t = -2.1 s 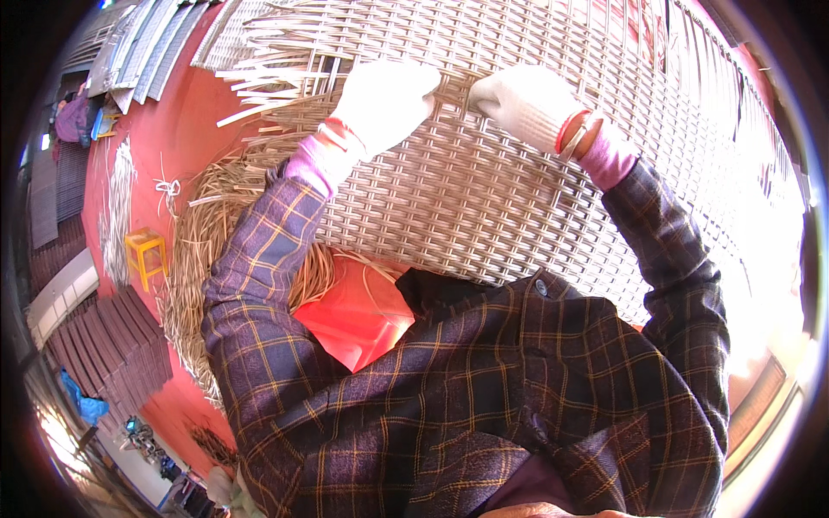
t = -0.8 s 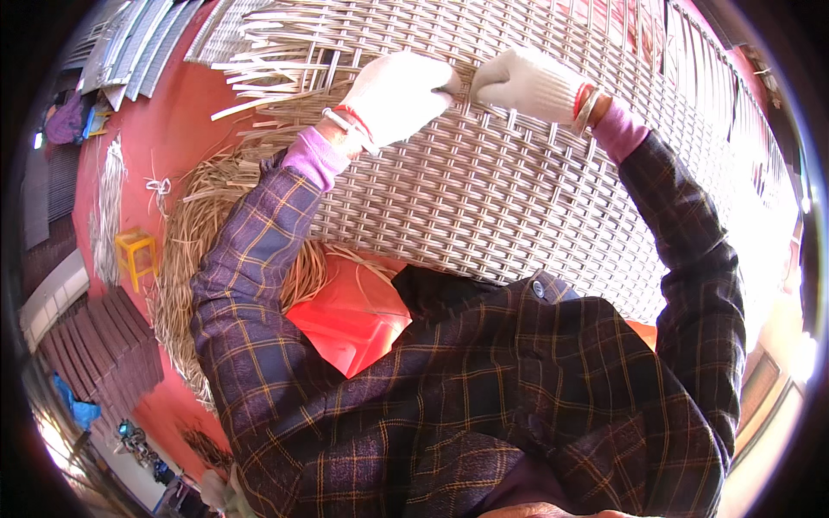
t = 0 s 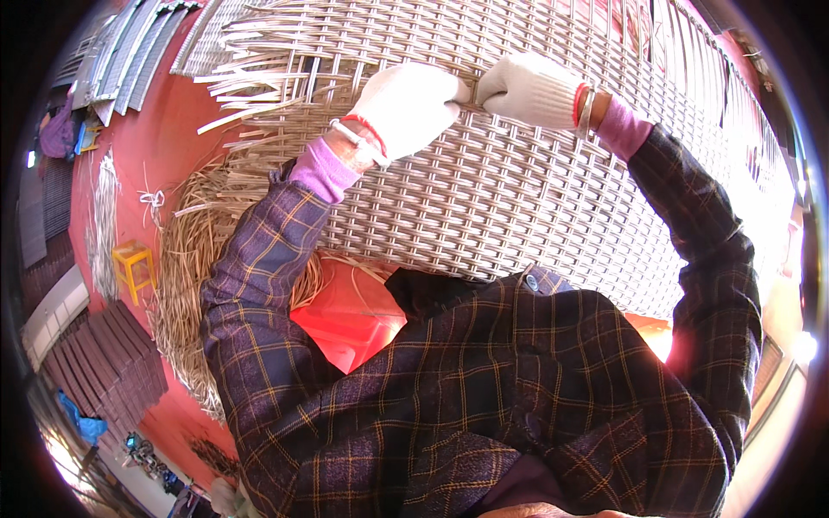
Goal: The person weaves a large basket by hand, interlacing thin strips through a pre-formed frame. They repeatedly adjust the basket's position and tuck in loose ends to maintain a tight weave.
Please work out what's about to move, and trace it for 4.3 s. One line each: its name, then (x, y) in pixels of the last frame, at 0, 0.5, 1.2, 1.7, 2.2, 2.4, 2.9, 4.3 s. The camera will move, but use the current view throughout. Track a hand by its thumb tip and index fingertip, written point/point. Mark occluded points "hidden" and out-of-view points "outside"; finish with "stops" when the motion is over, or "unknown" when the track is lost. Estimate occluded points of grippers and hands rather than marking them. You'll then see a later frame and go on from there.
left hand: (458, 105)/(458, 98) (460, 131)/(458, 120) (426, 105)/(428, 92) (404, 99)/(405, 90) (399, 116)/(415, 104) (418, 114)/(411, 106) (344, 95)/(347, 81) (282, 102)/(287, 81)
right hand: (494, 99)/(485, 102) (479, 103)/(491, 104) (455, 103)/(459, 94) (454, 101)/(462, 95) (459, 93)/(467, 91) (458, 84)/(454, 73) (414, 90)/(424, 88) (412, 82)/(427, 83)

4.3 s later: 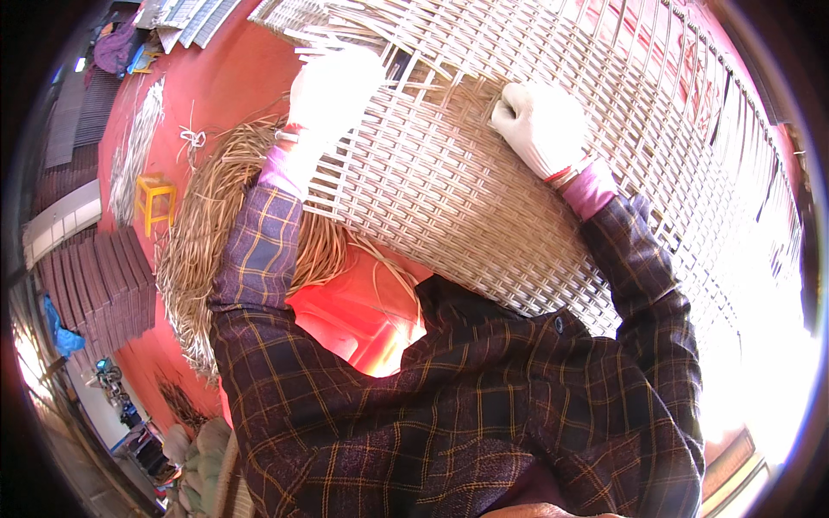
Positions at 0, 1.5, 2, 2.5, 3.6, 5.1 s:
left hand: (366, 82)/(377, 63) (355, 29)/(349, 25) (337, 37)/(336, 31) (302, 37)/(302, 39) (621, 205)/(626, 191) (617, 196)/(619, 185)
right hand: (499, 103)/(512, 108) (345, 115)/(348, 117) (563, 200)/(573, 177) (659, 279)/(670, 268) (687, 276)/(694, 264) (653, 228)/(653, 214)

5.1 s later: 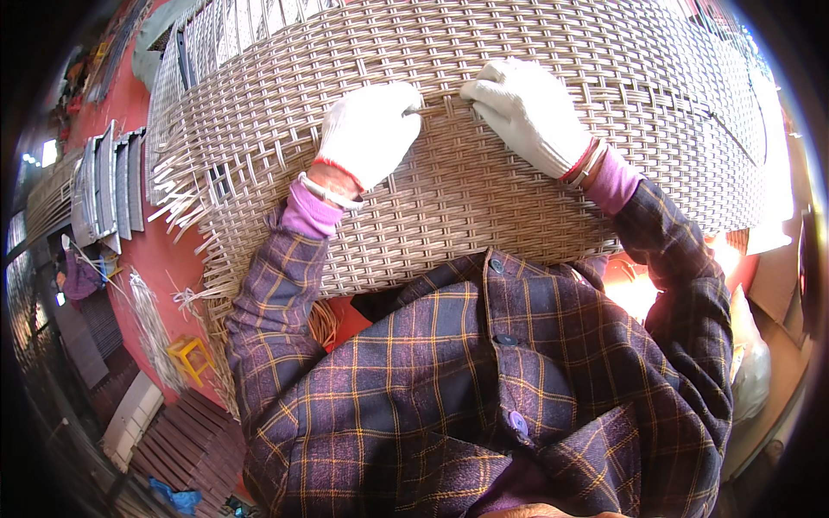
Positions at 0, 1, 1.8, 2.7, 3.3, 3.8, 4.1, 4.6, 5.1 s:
left hand: (414, 115)/(412, 104) (378, 147)/(384, 128) (344, 147)/(344, 134) (302, 156)/(301, 139) (312, 186)/(311, 175) (278, 181)/(277, 167) (284, 168)/(286, 154) (293, 189)/(290, 174) (293, 192)/(285, 180)
right hand: (478, 103)/(466, 91) (440, 122)/(423, 107) (382, 119)/(383, 108) (347, 125)/(343, 114) (312, 142)/(310, 131) (295, 139)/(291, 130) (285, 145)/(288, 135) (264, 153)/(261, 146) (249, 157)/(247, 149)

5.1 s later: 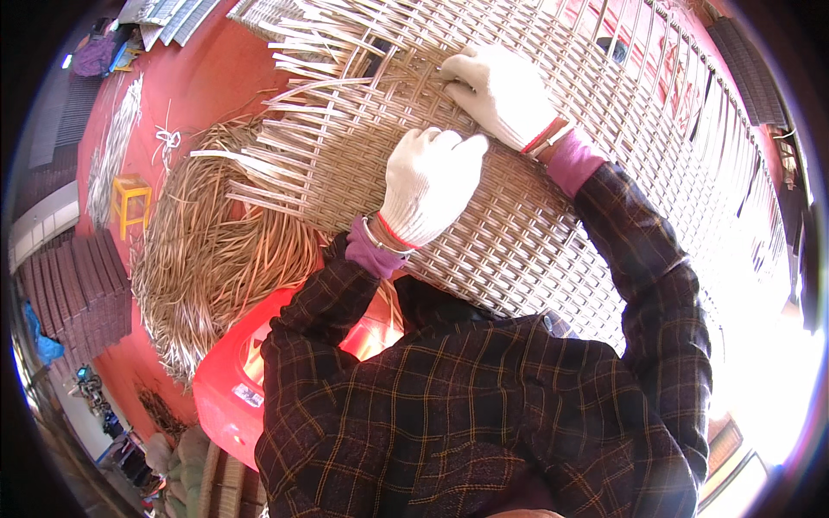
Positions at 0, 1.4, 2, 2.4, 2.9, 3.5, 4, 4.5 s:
left hand: (472, 156)/(483, 142) (317, 96)/(318, 91) (581, 187)/(594, 175) (674, 278)/(681, 270) (683, 281)/(683, 267) (700, 293)/(700, 280) (695, 296)/(696, 286) (697, 294)/(698, 287)
right hand: (450, 81)/(452, 73) (420, 55)/(417, 47) (597, 269)/(619, 251) (640, 294)/(659, 288) (688, 309)/(694, 302) (696, 326)/(706, 316) (693, 317)/(700, 306) (691, 319)/(698, 311)

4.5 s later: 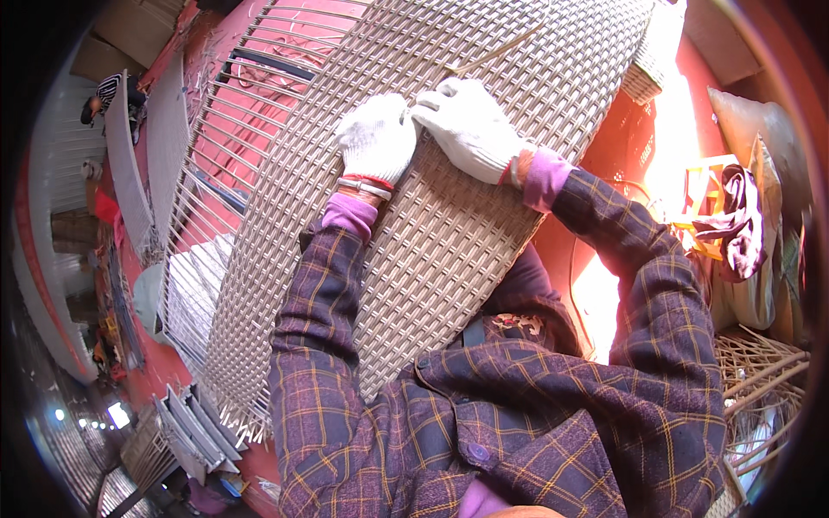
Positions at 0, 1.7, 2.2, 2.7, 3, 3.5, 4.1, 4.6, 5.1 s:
red-handled scissors: hidden hidden hidden hidden hidden (613, 192) (321, 312) (306, 330) (306, 330)
long tan wicker strip: (496, 53) (386, 124) (357, 207) (224, 211) (211, 180) (176, 221) (263, 210) (278, 353) (340, 313)
left hand: (409, 112)/(399, 113) (367, 218)/(358, 217) (278, 267)/(284, 262) (254, 273)/(265, 266) (258, 273)/(267, 267) (235, 277)/(242, 269) (189, 282)/(204, 270) (253, 340)/(278, 319) (301, 300)/(329, 294)
right hand: (434, 127)/(422, 115) (567, 301)/(567, 303) (567, 288)/(567, 289) (566, 281)/(566, 282) (567, 279)/(568, 281) (617, 198)/(613, 197) (352, 343)/(331, 335) (313, 334)/(310, 329) (412, 243)/(392, 226)

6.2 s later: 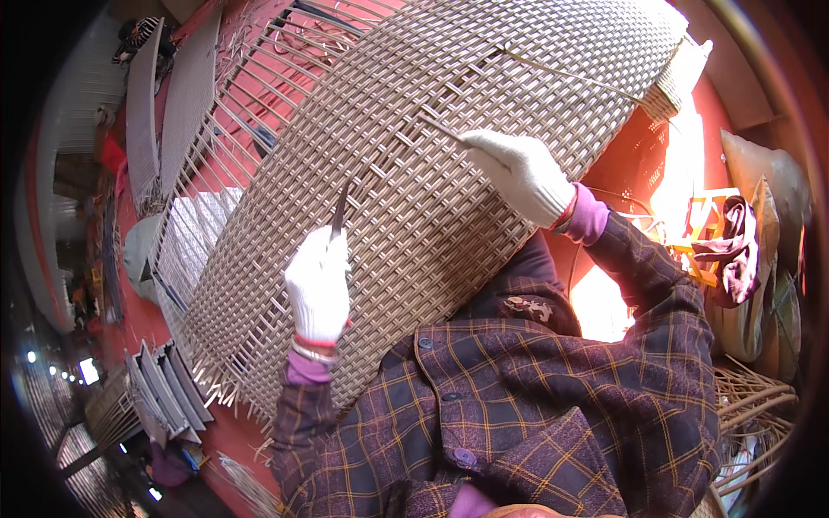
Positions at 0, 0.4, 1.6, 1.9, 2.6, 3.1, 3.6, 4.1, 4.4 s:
red-handled scissors: (339, 216) (451, 80) (485, 63) (395, 120) (396, 122) (397, 124) (424, 106) (454, 88) (460, 84)
long tan wicker strip: (447, 131) (491, 98) (513, 53) (505, 50) (499, 49) (481, 60) (438, 69) (477, 60) (479, 67)
left hand: (339, 242)/(339, 238) (441, 89)/(420, 96) (479, 62)/(458, 70) (479, 63)/(459, 73) (473, 62)/(457, 72) (482, 64)/(456, 72) (408, 92)/(389, 109) (436, 88)/(421, 92) (457, 84)/(439, 87)
right hand: (472, 159)/(464, 142) (515, 125)/(510, 112) (529, 52)/(527, 57) (516, 42)/(524, 44) (494, 36)/(500, 35) (485, 53)/(491, 50) (456, 63)/(447, 63) (493, 59)/(495, 60) (492, 58)/(500, 63)

